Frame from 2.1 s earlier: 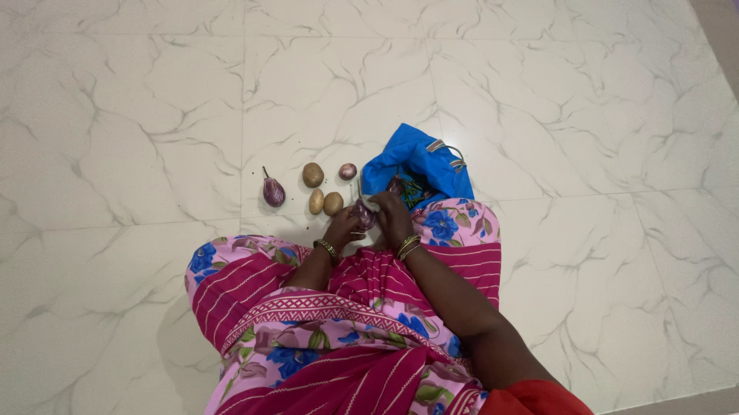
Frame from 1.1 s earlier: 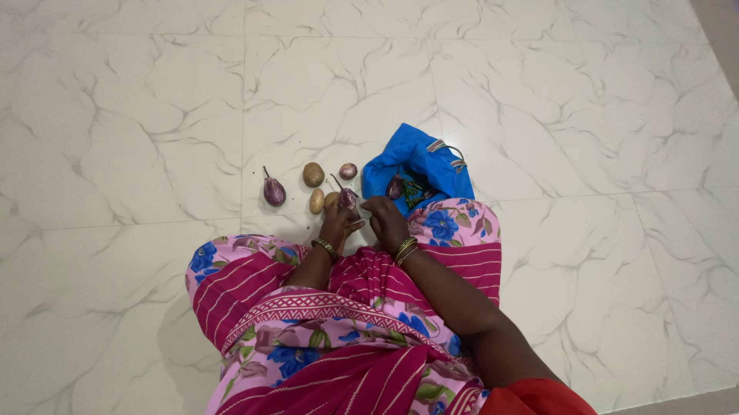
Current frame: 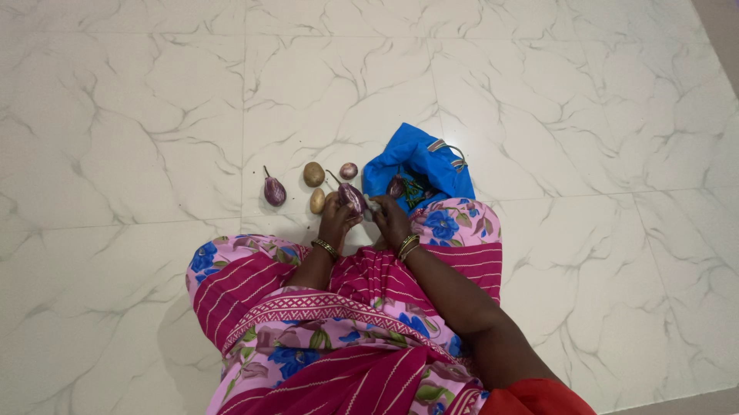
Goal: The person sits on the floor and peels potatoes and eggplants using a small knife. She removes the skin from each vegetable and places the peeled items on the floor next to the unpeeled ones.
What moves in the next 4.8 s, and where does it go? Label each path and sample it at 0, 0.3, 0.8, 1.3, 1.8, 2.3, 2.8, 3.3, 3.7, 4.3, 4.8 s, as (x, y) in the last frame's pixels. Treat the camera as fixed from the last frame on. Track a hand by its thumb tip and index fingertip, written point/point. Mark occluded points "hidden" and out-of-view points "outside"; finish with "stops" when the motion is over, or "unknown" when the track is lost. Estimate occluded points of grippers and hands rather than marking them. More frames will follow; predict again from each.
purple striped eggplant: (352, 198) (350, 200) (367, 215) (354, 200) (354, 209) (366, 212) (350, 200) (358, 211) (368, 210) (352, 199) (358, 213)
left hand: (350, 204)/(350, 193) (353, 205)/(346, 194) (365, 221)/(361, 202) (353, 206)/(345, 193) (360, 214)/(351, 203) (366, 217)/(363, 202) (349, 203)/(344, 192) (357, 213)/(359, 201) (361, 212)/(365, 201) (348, 203)/(344, 192) (364, 225)/(356, 203)

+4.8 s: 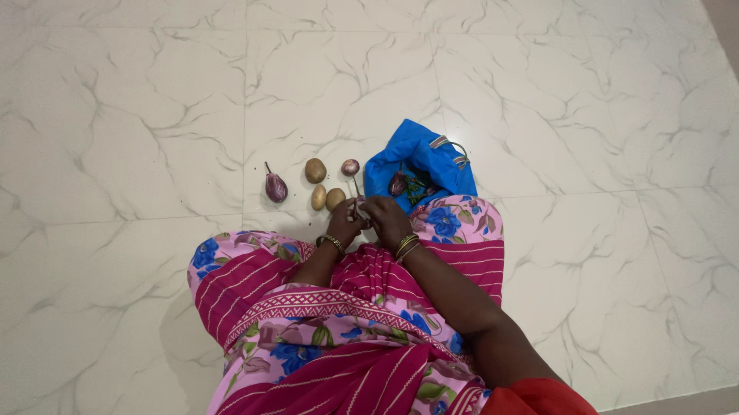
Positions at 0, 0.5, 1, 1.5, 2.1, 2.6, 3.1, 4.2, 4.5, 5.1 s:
purple striped eggplant: (359, 210) (370, 208) (357, 194) (359, 201) (366, 201) (353, 194) (361, 204) (366, 204) (365, 207) (365, 215)
small grey cloth: (363, 211) (380, 194) (376, 202) (370, 204) (383, 197) (373, 206) (360, 209) (382, 198) (380, 201) (372, 203)
left hand: (365, 223)/(358, 200) (369, 216)/(363, 196) (354, 202)/(347, 184) (362, 212)/(356, 190) (362, 208)/(361, 186) (354, 199)/(348, 183) (364, 214)/(362, 195) (367, 211)/(364, 190) (370, 219)/(367, 196) (369, 221)/(365, 201)
right hand: (371, 217)/(363, 205) (388, 201)/(382, 188) (381, 208)/(377, 195) (381, 212)/(373, 198) (387, 206)/(383, 192) (380, 212)/(372, 199) (367, 218)/(358, 209) (390, 206)/(384, 192) (387, 207)/(380, 194) (383, 209)/(374, 198)

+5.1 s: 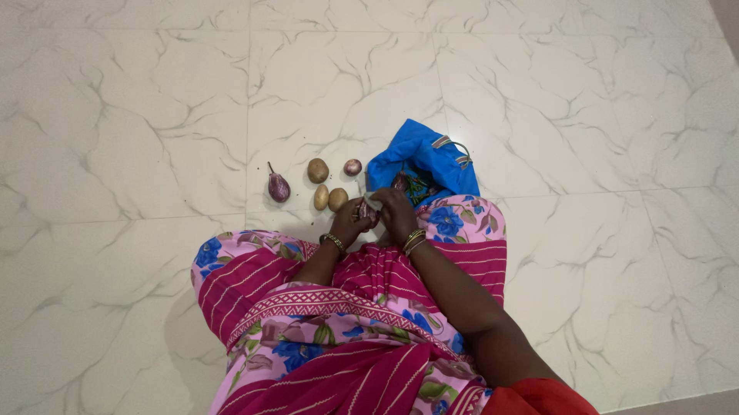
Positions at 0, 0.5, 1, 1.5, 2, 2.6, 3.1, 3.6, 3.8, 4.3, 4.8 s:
small grey cloth: (373, 202) (382, 201) (379, 202) (360, 215) (381, 198) (386, 202) (375, 204) (369, 206) (377, 197) stops
left hand: (370, 219)/(366, 200) (365, 210)/(361, 189) (370, 213)/(364, 196) (367, 225)/(367, 215) (369, 211)/(370, 198) (368, 208)/(361, 193) (372, 216)/(362, 205) (372, 215)/(369, 208) (370, 211)/(367, 202) (366, 206)/(363, 193) (366, 206)/(361, 192)
right hand: (384, 207)/(375, 197) (386, 208)/(380, 195) (382, 208)/(377, 196) (371, 221)/(359, 211) (387, 205)/(381, 193) (386, 209)/(379, 197) (384, 210)/(375, 198) (379, 210)/(369, 198) (386, 201)/(379, 190) (383, 208)/(375, 196) (383, 204)/(375, 196)

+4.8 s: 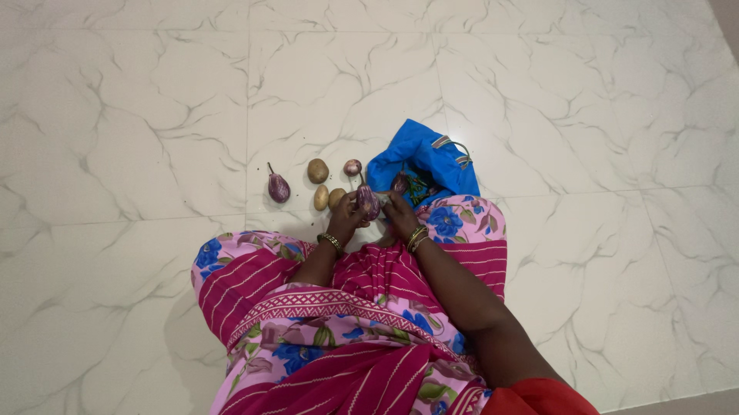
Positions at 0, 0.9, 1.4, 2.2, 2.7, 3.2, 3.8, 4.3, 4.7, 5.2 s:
purple striped eggplant: (367, 202) (368, 209) (351, 197) (371, 212) (365, 209) (352, 197) (364, 208) (366, 210) (353, 196) (358, 207)
small grey cloth: (382, 201) (375, 197) (356, 213) (379, 197) (378, 198) (353, 218) (381, 198) (376, 197) (354, 217) (370, 204)
left hand: (366, 206)/(361, 193) (367, 207)/(368, 204) (345, 195)/(348, 189) (363, 209)/(370, 200) (367, 212)/(365, 191) (341, 197)/(353, 191) (354, 202)/(368, 195) (361, 205)/(367, 191) (341, 194)/(350, 188) (348, 197)/(363, 191)
right hand: (383, 204)/(376, 197) (384, 206)/(376, 193) (365, 223)/(354, 216) (390, 203)/(381, 192) (386, 204)/(380, 191) (361, 231)/(350, 222) (388, 205)/(385, 191) (384, 207)/(378, 191) (355, 231)/(351, 226) (381, 212)/(373, 199)

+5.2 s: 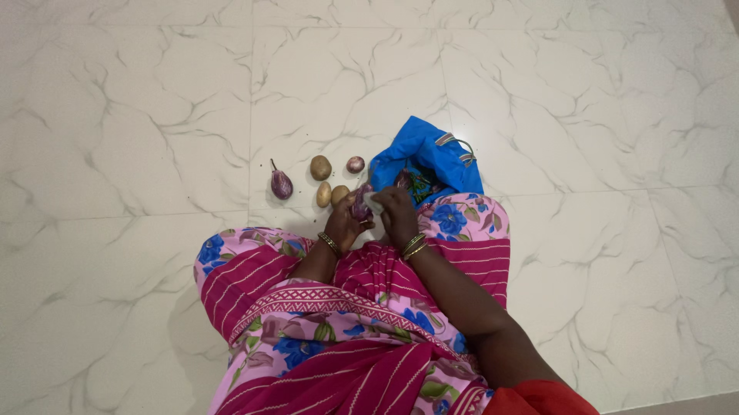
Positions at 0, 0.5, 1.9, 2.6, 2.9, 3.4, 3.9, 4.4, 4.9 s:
purple striped eggplant: (361, 205) (369, 208) (375, 209) (371, 204) (368, 193) (365, 193) (373, 210) (368, 203) (360, 190)
small grey cloth: (373, 202) (383, 196) (387, 193) (386, 194) (372, 202) (370, 207) (386, 194) (380, 196) (360, 214)
left hand: (351, 195)/(367, 189) (364, 200)/(373, 197) (363, 199)/(379, 200) (369, 203)/(374, 195) (372, 213)/(368, 186) (354, 192)/(369, 194) (365, 201)/(378, 200) (368, 201)/(372, 194) (351, 192)/(362, 189)
right hand: (384, 210)/(376, 197) (389, 203)/(386, 189) (397, 198)/(390, 186) (395, 203)/(388, 188) (384, 211)/(376, 199) (377, 213)/(367, 204) (397, 204)/(389, 188) (391, 205)/(383, 192) (368, 221)/(360, 214)

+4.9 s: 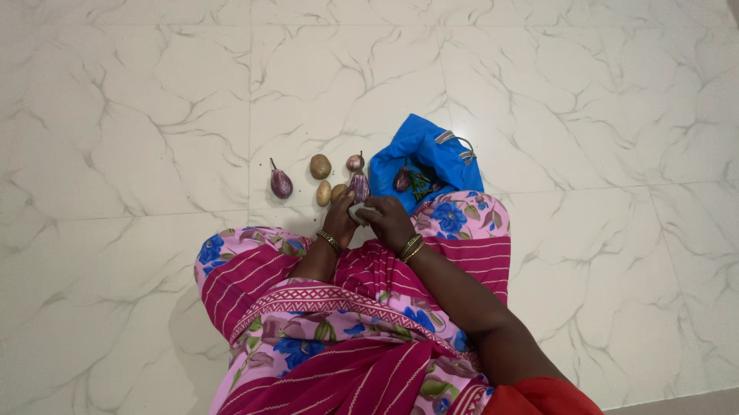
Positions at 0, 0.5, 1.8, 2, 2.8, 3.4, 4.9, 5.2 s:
purple striped eggplant: (359, 189) (371, 203) (370, 204) (359, 192) (375, 205) (365, 199) (257, 180) (256, 186)
small grey cloth: (359, 213) (384, 194) (383, 193) (371, 201) (388, 191) (375, 198) (386, 193) (385, 194)
left hand: (350, 191)/(361, 187) (363, 200)/(371, 196) (371, 205)/(374, 194) (369, 212)/(372, 193) (365, 203)/(377, 198) (362, 196)/(370, 188) (273, 166)/(257, 175) (275, 173)/(252, 185)
right hand: (367, 219)/(359, 213) (395, 200)/(387, 188) (393, 203)/(385, 189) (384, 212)/(375, 199) (399, 199)/(391, 185) (387, 207)/(380, 195) (395, 198)/(389, 185) (394, 201)/(388, 188)

